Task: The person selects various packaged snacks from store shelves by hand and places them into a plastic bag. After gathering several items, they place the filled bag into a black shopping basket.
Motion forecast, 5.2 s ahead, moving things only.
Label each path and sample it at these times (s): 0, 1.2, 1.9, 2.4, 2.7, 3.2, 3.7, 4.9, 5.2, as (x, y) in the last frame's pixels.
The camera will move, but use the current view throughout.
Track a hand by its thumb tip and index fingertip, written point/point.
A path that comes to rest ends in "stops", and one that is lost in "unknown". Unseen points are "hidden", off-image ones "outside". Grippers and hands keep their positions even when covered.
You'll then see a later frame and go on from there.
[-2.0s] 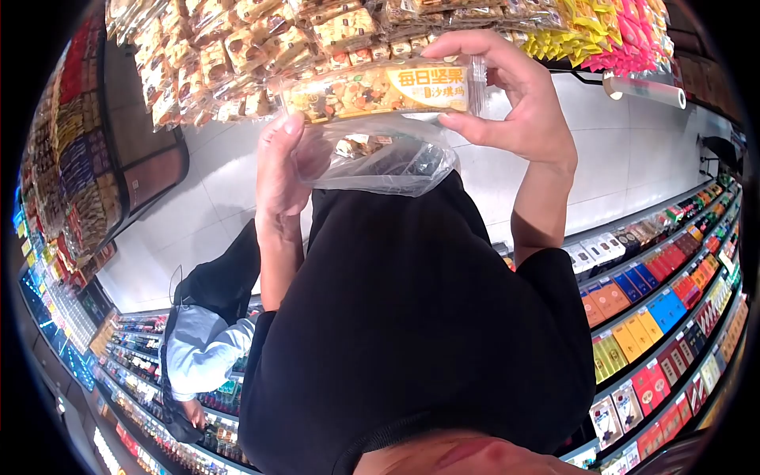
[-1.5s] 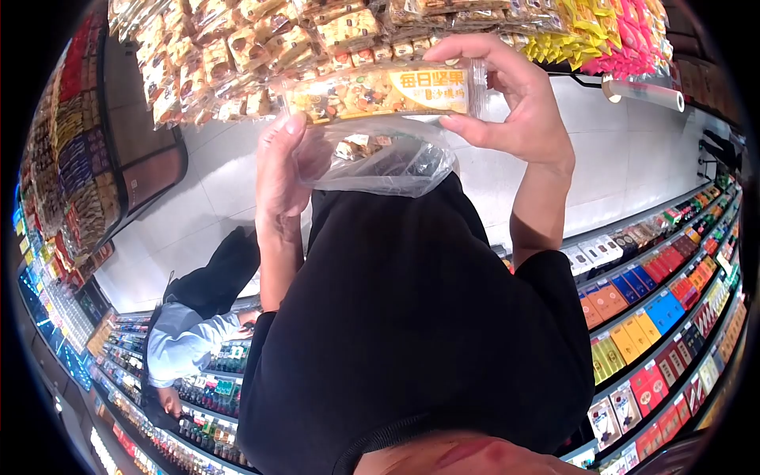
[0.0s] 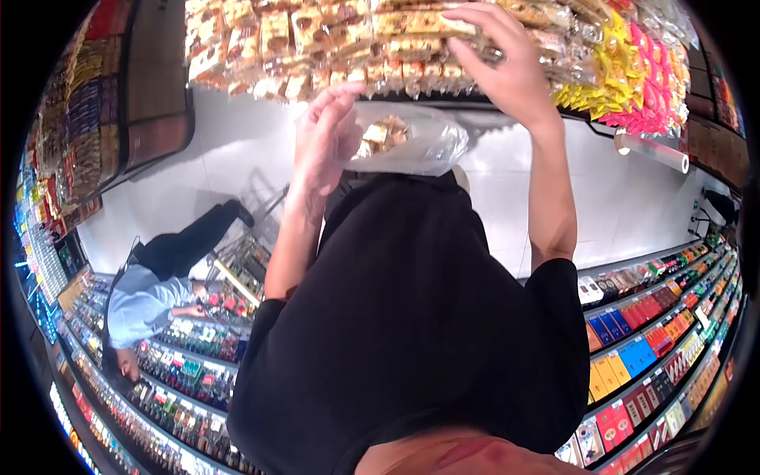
clear plastic bag: (404, 139) (420, 141) (435, 169) (422, 169) (416, 159) (390, 146) (376, 136) (414, 128) (429, 154)
yellow-label nut bar packet: hidden (478, 129) (447, 122) (439, 121) (422, 102) (424, 9) hidden (432, 7) (432, 7)
square pastry packet with dark red spot: hidden hidden hidden hidden hidden hidden hidden (448, 128) (456, 110)
left hand: (348, 99)/(362, 90) (378, 100)/(390, 92) (375, 112)/(361, 140) (371, 114)/(363, 141) (356, 110)/(364, 126) (333, 103)/(349, 94) (336, 100)/(345, 85) (352, 100)/(362, 88) (398, 102)/(412, 97)
right hand: (457, 42)/(445, 18) (523, 152)/(518, 121) (499, 153)/(509, 105) (494, 157)/(497, 114) (448, 122)/(452, 85) (445, 24)/outside (394, 141)/(370, 140) (466, 132)/(446, 103) (485, 115)/(467, 85)

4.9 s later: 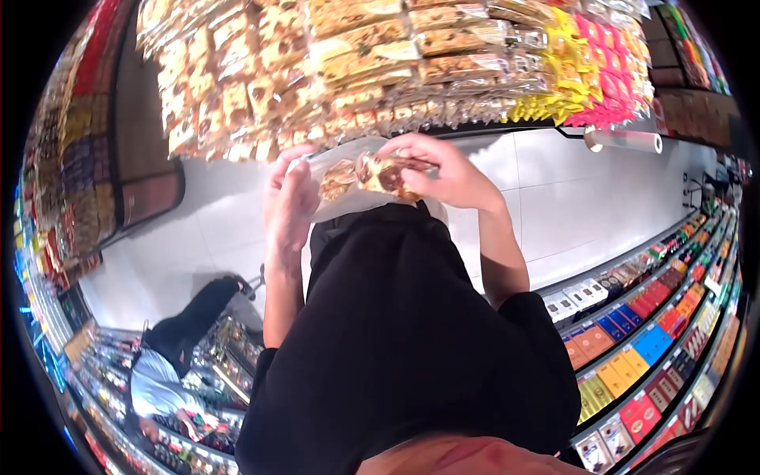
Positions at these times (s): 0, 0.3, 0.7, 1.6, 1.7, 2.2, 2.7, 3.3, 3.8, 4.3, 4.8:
clear plastic bag: (362, 180) (375, 203) (368, 205) (307, 170) (304, 171) (328, 190) (404, 190) (453, 192) (467, 199) (504, 192) (535, 188)
square pastry packet with dark red spot: (389, 176) (390, 160) (367, 172) (281, 87) (278, 86) hidden hidden hidden hidden hidden hidden
orange-label nut bar packet: hidden hidden hidden hidden hidden hidden hidden (439, 189) (505, 166) (522, 154) (544, 149)
left hand: (303, 164)/(312, 151) (338, 163)/(354, 153) (339, 164)/(349, 174) (250, 131)/(279, 121) (247, 133)/(274, 124) (289, 157)/(303, 156) (365, 170)/(370, 165) (423, 162)/(430, 156) (440, 136)/(453, 150) (466, 138)/(473, 152) (496, 149)/(494, 148)
right hand: (407, 177)/(386, 153) (417, 159)/(399, 133) (381, 210)/(357, 144) (280, 125)/(273, 66) (277, 128)/(267, 68) (333, 200)/(332, 199) (367, 197)/(362, 198) (457, 204)/(444, 184) (540, 195)/(541, 160) (556, 178)/(563, 136) (577, 163)/(579, 131)

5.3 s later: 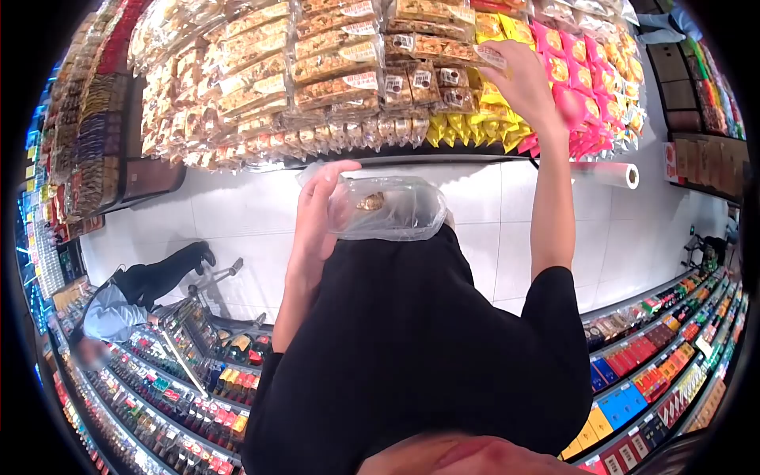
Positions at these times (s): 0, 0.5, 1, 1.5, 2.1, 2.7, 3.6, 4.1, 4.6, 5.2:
clear plastic bag: (389, 208) (366, 198) (340, 191) (346, 185) (348, 192) (366, 203) (361, 187) (368, 191) (362, 196) (376, 186)
orange-label nut bar packet: (445, 50) (425, 38) hidden hidden hidden hidden hidden hidden hidden hidden
brown-label nut bar packet: (372, 202) (347, 197) (330, 189) (356, 176) (387, 162) (374, 167) hidden hidden hidden hidden
small brown snack packet: hidden hidden hidden hidden hidden hidden hidden hidden (376, 192) (456, 83)
left hand: (330, 169)/(354, 166) (312, 167)/(331, 165) (303, 163)/(320, 157) (319, 163)/(329, 153) (316, 160)/(329, 156) (321, 165)/(335, 173) (307, 160)/(326, 153) (337, 169)/(348, 156) (320, 171)/(329, 158) (324, 164)/(335, 154)
right hand: (485, 68)/(485, 47) (439, 52)/(440, 29) (363, 184)/(351, 181) (348, 185)/(350, 186) (417, 165)/(416, 143) (412, 192)/(409, 144) (452, 44)/(451, 21) (361, 213)/(361, 208) (399, 202)/(394, 189) (468, 93)/(475, 92)

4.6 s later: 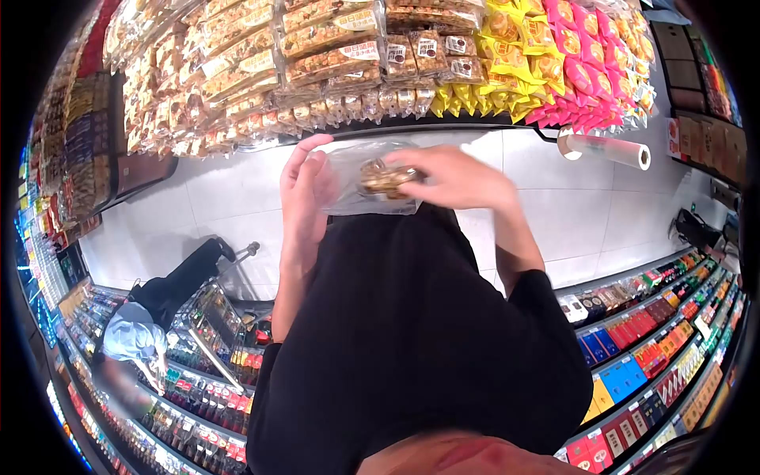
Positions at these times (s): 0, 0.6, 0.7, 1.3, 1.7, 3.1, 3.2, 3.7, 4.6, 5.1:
clear plastic bag: (368, 178) (382, 166) (382, 164) (381, 167) (386, 167) (389, 157) (396, 162) (415, 168) (404, 238) (452, 265)
small brown snack packet: (386, 178) (468, 54) (467, 52) (469, 54) (472, 52) (464, 55) (464, 55) hidden hidden hidden
small brown snack packet: hidden (366, 164) (371, 164) (370, 165) (377, 164) (428, 144) (432, 132) (431, 43) hidden hidden
left hand: (320, 154)/(329, 139) (324, 147)/(335, 134) (323, 146)/(334, 133) (326, 148)/(337, 133) (326, 149)/(337, 134) (341, 147)/(346, 136) (347, 144)/(352, 133) (355, 163)/(360, 151) (354, 224)/(358, 210) (437, 254)/(442, 245)
right hand: (408, 183)/(402, 169) (479, 64)/(485, 62) (474, 60)/(481, 59) (478, 74)/(482, 68) (465, 85)/(458, 72) (441, 167)/(441, 126) (445, 156)/(448, 112) (427, 57)/(451, 47) (429, 183)/(433, 142) (481, 259)/(480, 256)

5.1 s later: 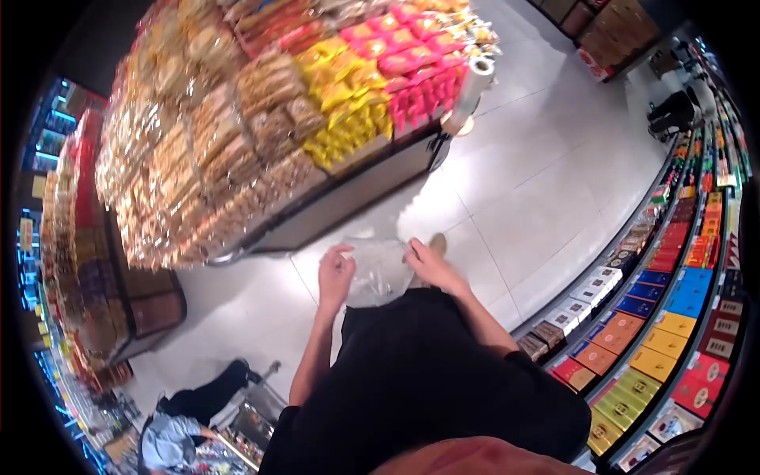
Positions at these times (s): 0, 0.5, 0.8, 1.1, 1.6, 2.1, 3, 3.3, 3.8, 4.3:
clear plastic bag: (378, 270) (527, 202) (571, 194) (575, 204) hidden hidden (591, 101) (577, 83) (553, 55) (529, 32)
left hand: (351, 262)/(351, 252) (557, 218)/(552, 202) (587, 222)/(588, 206) (622, 162)/(621, 160) unknown
right hand: (408, 254)/(410, 254) (549, 220)/(548, 206) (574, 223)/(572, 215) (593, 216)/(593, 215) (598, 247)/(596, 251) (598, 185)/(598, 187) (596, 101)/(594, 102) (592, 94)/(593, 97) (564, 48)/(564, 50) (539, 31)/(540, 33)

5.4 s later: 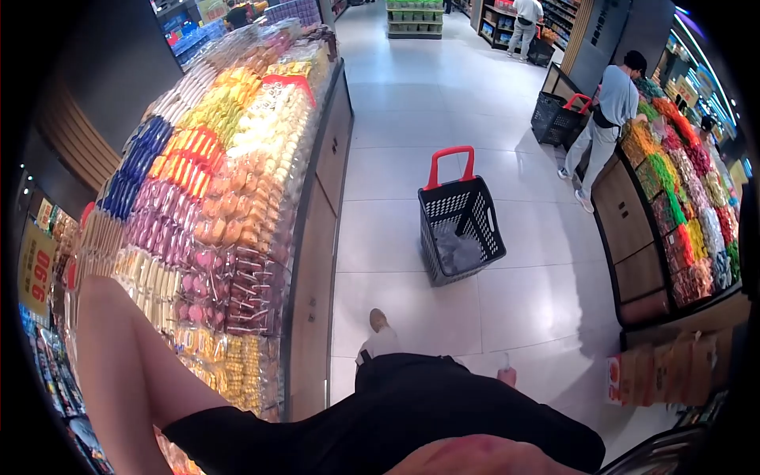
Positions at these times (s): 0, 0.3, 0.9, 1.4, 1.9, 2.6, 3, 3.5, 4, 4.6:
clear plastic bag: hidden hidden (414, 209) (394, 141) (376, 84) (398, 103) (479, 187) (461, 188) (463, 145) (463, 145)
right hand: (502, 371)/(503, 370) (486, 337)/(488, 338) (428, 223)/(427, 222) (404, 151)/(404, 153) (383, 95)/(384, 95) (421, 110)/(419, 112) (475, 199)/(472, 202) (467, 192)/(472, 193) (442, 119)/(439, 114) (438, 41)/(423, 48)

